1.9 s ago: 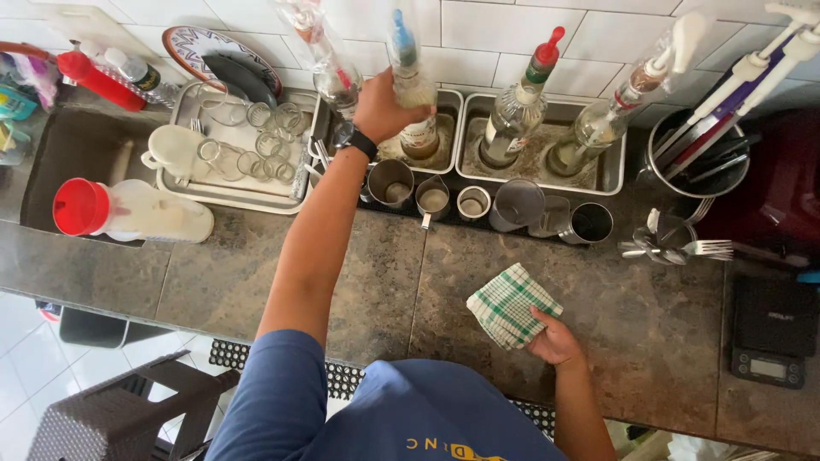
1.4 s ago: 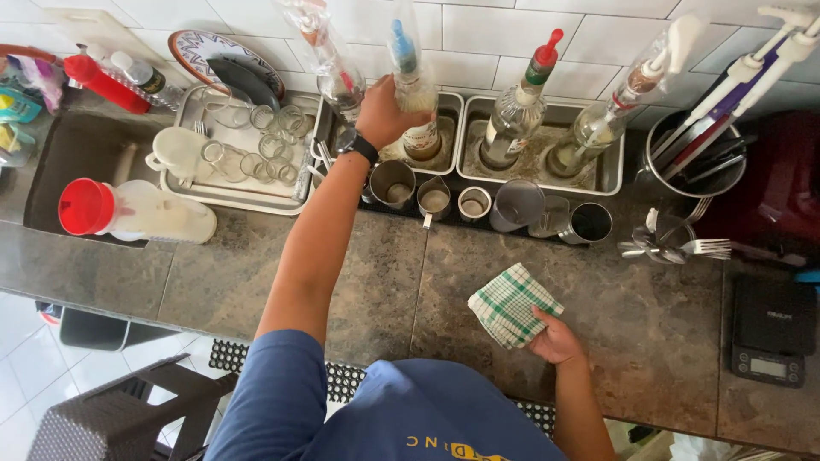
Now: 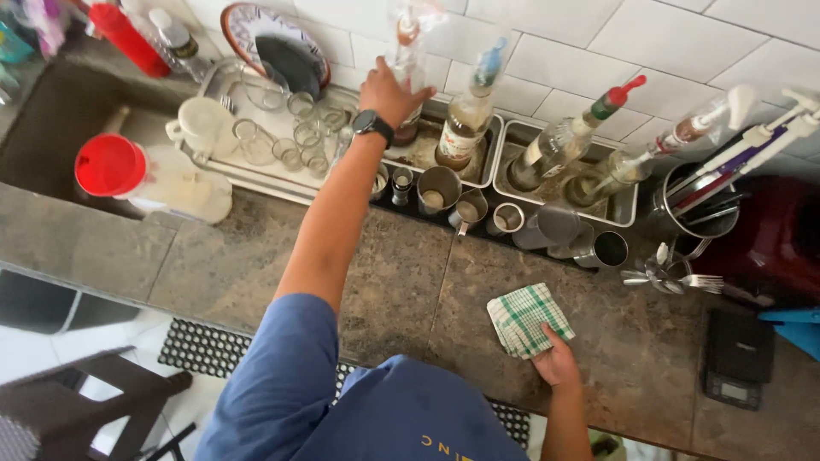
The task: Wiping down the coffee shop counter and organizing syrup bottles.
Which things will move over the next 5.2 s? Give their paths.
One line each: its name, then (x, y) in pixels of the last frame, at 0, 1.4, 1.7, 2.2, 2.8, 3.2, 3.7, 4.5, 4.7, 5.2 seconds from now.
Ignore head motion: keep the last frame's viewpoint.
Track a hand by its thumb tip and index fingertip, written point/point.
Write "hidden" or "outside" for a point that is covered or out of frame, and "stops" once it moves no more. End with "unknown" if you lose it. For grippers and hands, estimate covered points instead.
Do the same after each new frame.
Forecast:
left hand: (433, 92)/(381, 63) (411, 118)/(410, 64) (423, 72)/(394, 14) (418, 37)/(410, 9) (420, 19)/outside (430, 32)/outside (423, 41)/outside (410, 54)/outside (408, 53)/outside (407, 56)/outside
right hand: (545, 325)/(533, 316) (552, 328)/(545, 313) (551, 327)/(543, 312) (554, 329)/(549, 312) (552, 330)/(546, 314) (556, 330)/(551, 314) (554, 331)/(549, 316) (557, 329)/(553, 311) stops

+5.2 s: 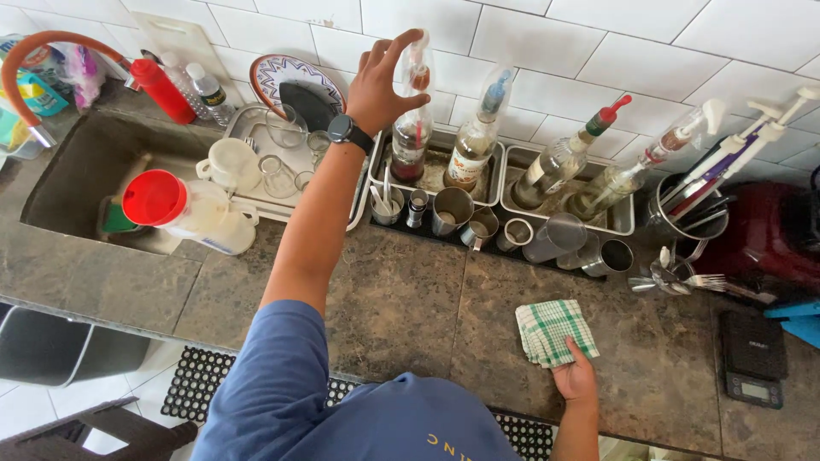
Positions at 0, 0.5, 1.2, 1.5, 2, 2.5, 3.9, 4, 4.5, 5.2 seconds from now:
green and white checked cloth: (555, 333) (556, 334) (519, 341) (524, 342) (597, 374) (540, 381) (442, 350) (464, 362) (589, 372) (656, 416)
left hand: (420, 102)/(419, 37) (414, 157)/(394, 120) (396, 339)/(392, 309) (393, 337)/(389, 310) stops
right hand: (570, 339)/(563, 324) (574, 339)/(567, 326) (500, 361)/(521, 332) (493, 333)/(516, 314) (562, 350)/(598, 346) (515, 394)/(550, 360) (410, 365)/(427, 332) (430, 383)/(441, 344) (553, 349)/(593, 350) (619, 391)/(655, 390)

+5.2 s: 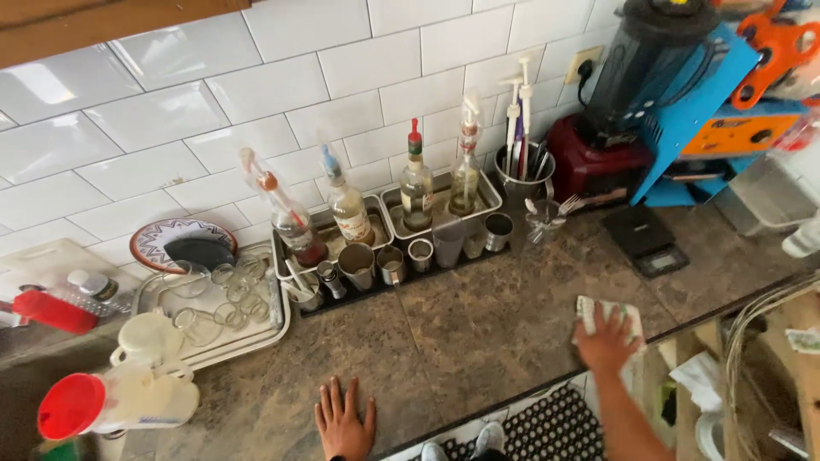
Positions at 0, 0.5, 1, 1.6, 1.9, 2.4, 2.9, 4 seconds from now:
green and white checked cloth: (609, 323) (491, 366) (470, 326) (564, 320) (417, 383) (357, 397) (434, 384) (430, 371)
left hand: (372, 403)/(352, 379) (368, 401)/(348, 379) (367, 414)/(346, 389) (372, 408)/(351, 384) (405, 386)/(393, 362) (389, 400)/(368, 372) (461, 408)/(448, 370) (463, 386)/(441, 353)
right hand: (573, 321)/(596, 303) (489, 381)/(477, 358) (455, 356)/(461, 322) (529, 311)/(553, 296) (429, 379)/(415, 360) (524, 349)/(538, 326) (521, 351)/(533, 329) (563, 334)/(569, 317)

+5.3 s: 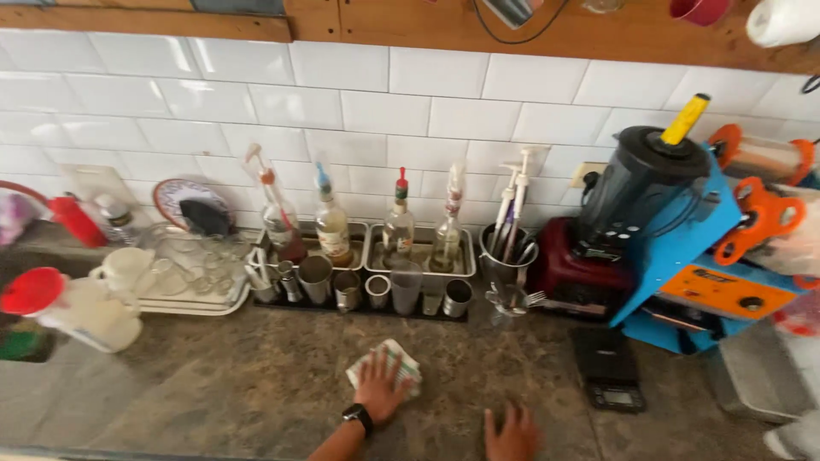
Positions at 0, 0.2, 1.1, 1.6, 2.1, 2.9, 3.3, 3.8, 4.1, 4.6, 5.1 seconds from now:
green and white checked cloth: (386, 369) (429, 420) (438, 417) (483, 411) (502, 414) (530, 413) (452, 409) (524, 400) (461, 429) (464, 398) (515, 410)
left hand: (410, 381)/(398, 353) (444, 388)/(448, 371) (384, 400)/(378, 373) (375, 402)/(371, 374) (377, 394)/(374, 367) (385, 389)/(381, 361) (384, 390)/(380, 363) (387, 394)/(381, 365) (385, 396)/(380, 369) (422, 114)/(417, 78) (444, 98)/(455, 57)
right hand: (484, 410)/(505, 404) (430, 422)/(450, 389) (414, 430)/(428, 397) (453, 409)/(484, 391) (471, 420)/(497, 389) (500, 419)/(525, 388) (432, 421)/(448, 388) (494, 404)/(525, 381) (440, 448)/(454, 408) (444, 409)/(460, 375) (489, 415)/(513, 390)

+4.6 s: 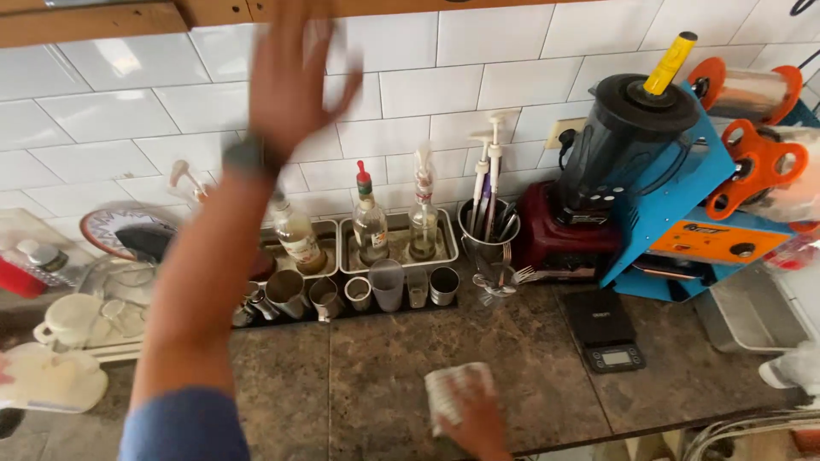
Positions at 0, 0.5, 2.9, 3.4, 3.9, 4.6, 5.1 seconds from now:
green and white checked cloth: (459, 394) (510, 391) hidden hidden (432, 408) (464, 411) (499, 380)
left hand: (353, 109)/(336, 67) (377, 83)/(379, 32) unknown
right hand: (440, 410)/(451, 371) (486, 402)/(505, 372) unknown

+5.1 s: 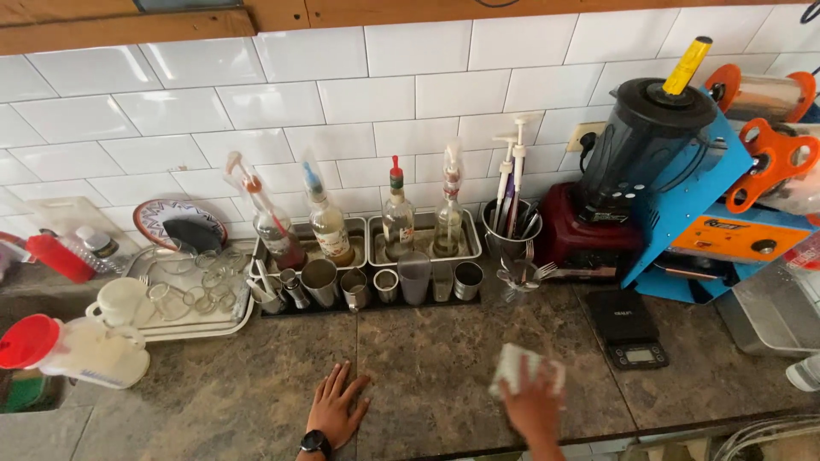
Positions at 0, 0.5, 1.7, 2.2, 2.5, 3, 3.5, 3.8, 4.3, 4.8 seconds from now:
green and white checked cloth: (528, 373) (568, 380) (503, 413) (477, 380) (512, 403) (489, 402) (515, 370) (520, 398) (477, 410) (502, 389)
left hand: (368, 400)/(365, 377) (369, 399)/(364, 375) (368, 401)/(363, 376) (369, 399)/(363, 375) (369, 397)/(364, 373) (370, 344)/(374, 344) (423, 324)/(424, 321) (433, 315)/(434, 312) (431, 313)/(431, 310) (419, 324)/(419, 313)
right hand: (503, 379)/(528, 354) (540, 386)/(567, 364) (485, 432)/(489, 396) (453, 393)/(471, 359) (495, 411)/(515, 389) (466, 416)/(480, 381) (490, 376)/(514, 350) (509, 413)/(510, 378) (460, 432)/(463, 394) (481, 408)/(497, 373)

